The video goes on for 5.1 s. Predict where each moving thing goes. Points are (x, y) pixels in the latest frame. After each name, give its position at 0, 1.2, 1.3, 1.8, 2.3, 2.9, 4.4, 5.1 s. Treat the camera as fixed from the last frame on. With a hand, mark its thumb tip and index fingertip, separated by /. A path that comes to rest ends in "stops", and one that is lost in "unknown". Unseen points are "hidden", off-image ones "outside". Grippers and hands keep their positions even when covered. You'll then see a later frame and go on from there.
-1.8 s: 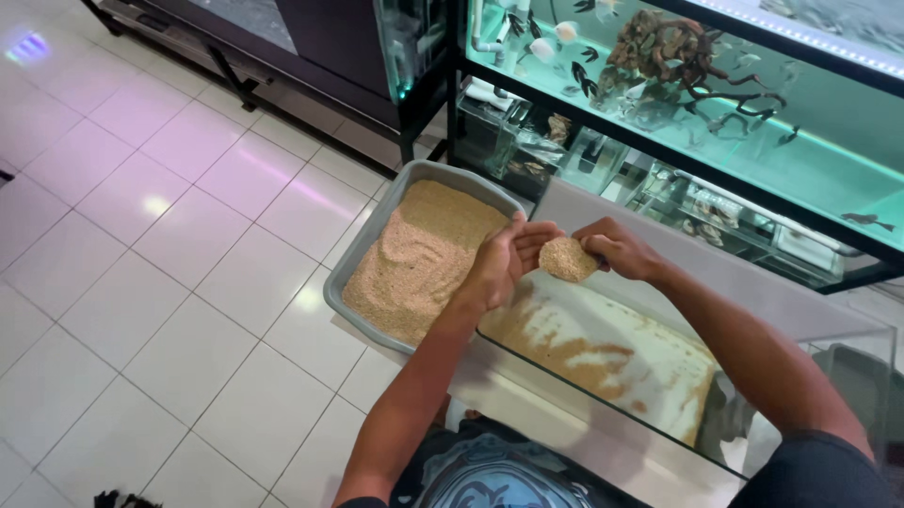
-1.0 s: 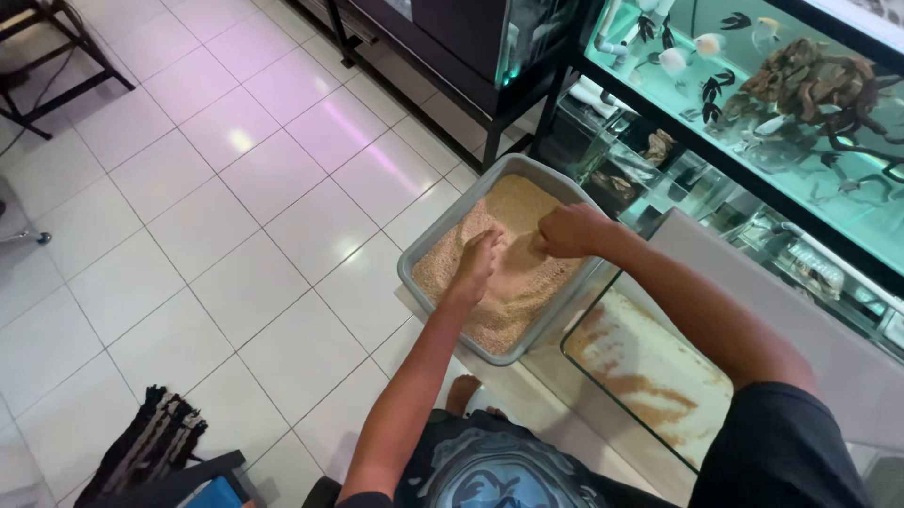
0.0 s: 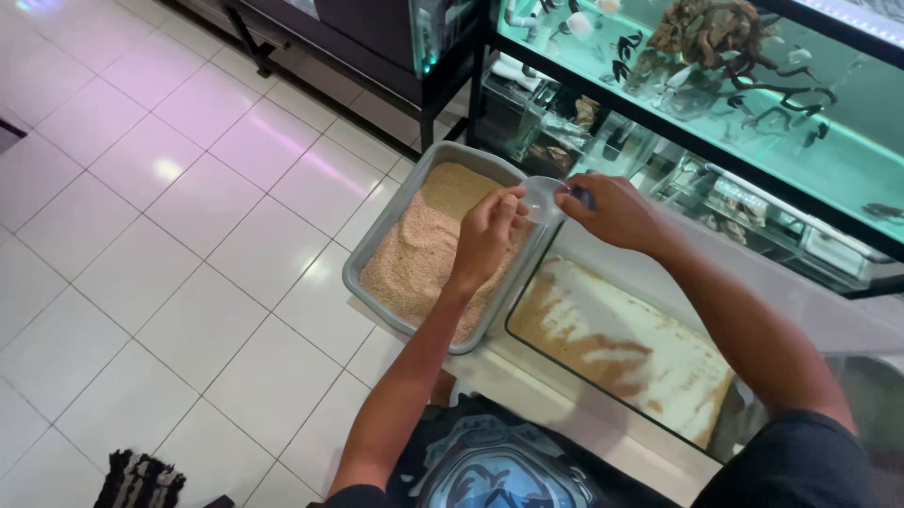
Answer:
small translucent scoop with blue handle: (545, 198) (540, 344) (543, 346) (561, 330) (612, 281) (522, 217) (392, 255) (419, 257)
left hand: (511, 198)/(524, 191) (610, 256)/(614, 250) (609, 255)/(614, 248) (609, 249)/(613, 238) (606, 233)/(605, 247) (488, 183)/(514, 193) (362, 236)/(373, 241) (395, 234)/(402, 232)
right hand: (554, 198)/(561, 192) (539, 354)/(544, 353) (542, 354)/(547, 355) (578, 321)/(586, 336) (627, 274)/(636, 295) (543, 206)/(550, 226) (406, 264)/(414, 256) (444, 270)/(443, 254)

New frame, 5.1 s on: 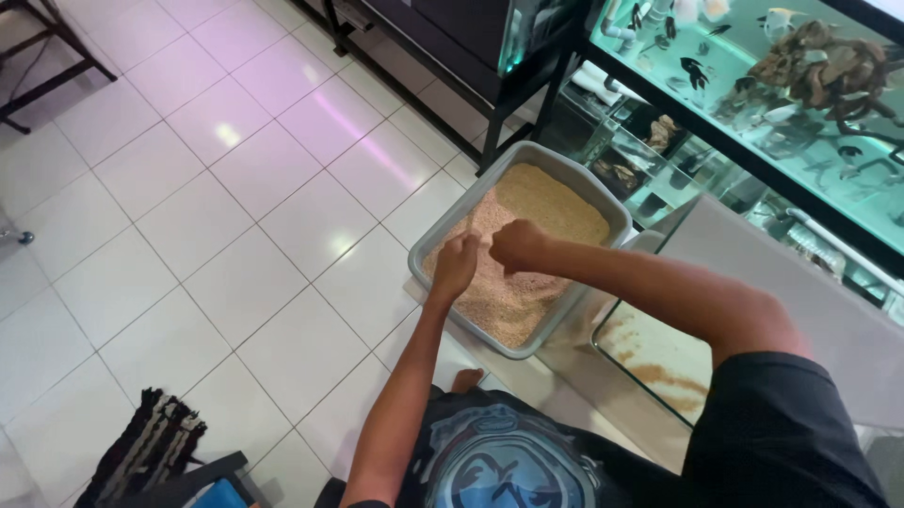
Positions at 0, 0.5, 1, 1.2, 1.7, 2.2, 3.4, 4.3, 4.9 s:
small translucent scoop with blue handle: (487, 260) (606, 243) (753, 333) (732, 365) (660, 425) (604, 386) (623, 371) (659, 258) (537, 232)
left hand: (481, 233)/(481, 232) (593, 221)/(606, 216) (762, 337)/(754, 309) (758, 361)/(746, 328) (713, 350)/(703, 324) (713, 344)/(700, 318) (718, 322)/(702, 302) (645, 216)/(676, 214) (500, 205)/(511, 199)
right hand: (511, 277)/(513, 260) (624, 247)/(625, 235) (765, 352)/(773, 328) (745, 387)/(752, 366) (655, 443)/(660, 420) (601, 395)/(607, 396) (629, 371)/(638, 384) (685, 248)/(691, 274) (550, 224)/(567, 238)

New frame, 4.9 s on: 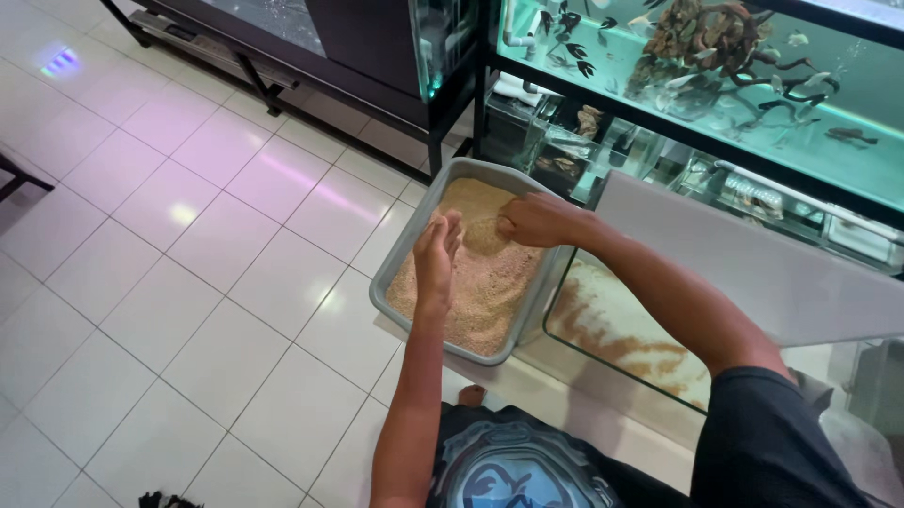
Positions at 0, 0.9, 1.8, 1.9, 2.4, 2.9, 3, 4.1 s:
small translucent scoop with blue handle: (484, 236) (500, 187) (656, 265) (641, 292) (591, 323) (549, 348) (551, 344) (645, 274)
left hand: (441, 219)/(453, 211) (479, 200)/(467, 187) (656, 239)/(668, 228) (658, 253)/(670, 238) (657, 246)/(664, 234) (658, 242)/(665, 235) (659, 241)/(664, 234) (643, 214)/(654, 229)
right hand: (494, 226)/(514, 235) (509, 192)/(514, 180) (662, 275)/(672, 261) (645, 303)/(657, 285) (560, 326)/(570, 321) (549, 372)/(557, 365) (549, 364)/(557, 360) (673, 271)/(670, 291)

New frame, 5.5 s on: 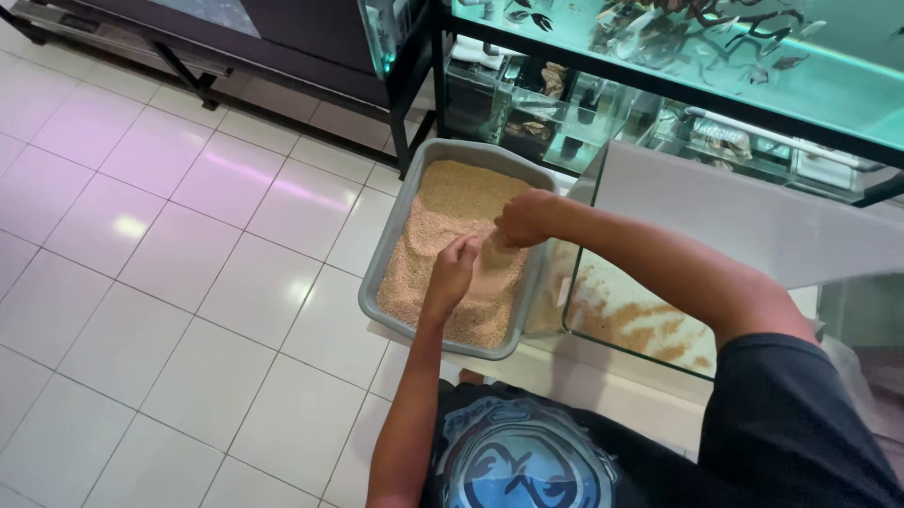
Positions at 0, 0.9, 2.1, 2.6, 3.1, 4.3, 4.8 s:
small translucent scoop with blue handle: (496, 250) (506, 179) (701, 269) (629, 279) (594, 335) (631, 273) (656, 240)
left hand: (477, 239)/(478, 234) (509, 222)/(490, 195) (741, 301)/(726, 260) (669, 266)/(657, 241) (662, 259)/(654, 237) (646, 233)/(618, 222) (608, 210)/(627, 201)
right hand: (502, 240)/(517, 232) (515, 207)/(516, 163) (715, 288)/(723, 259) (647, 291)/(650, 267) (599, 349)/(601, 336) (646, 257)/(658, 274) (678, 221)/(681, 246)

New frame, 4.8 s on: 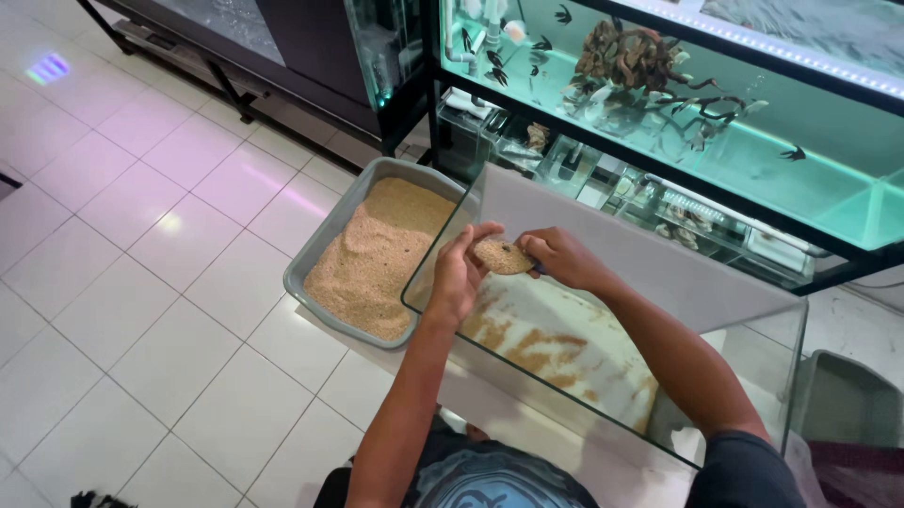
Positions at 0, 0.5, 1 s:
small translucent scoop with blue handle: (503, 255) (413, 223) (370, 211)
left hand: (470, 225)/(493, 222) (380, 200)/(405, 187) (339, 204)/(349, 198)
right hand: (521, 241)/(524, 264) (427, 203)/(440, 230) (376, 196)/(399, 212)

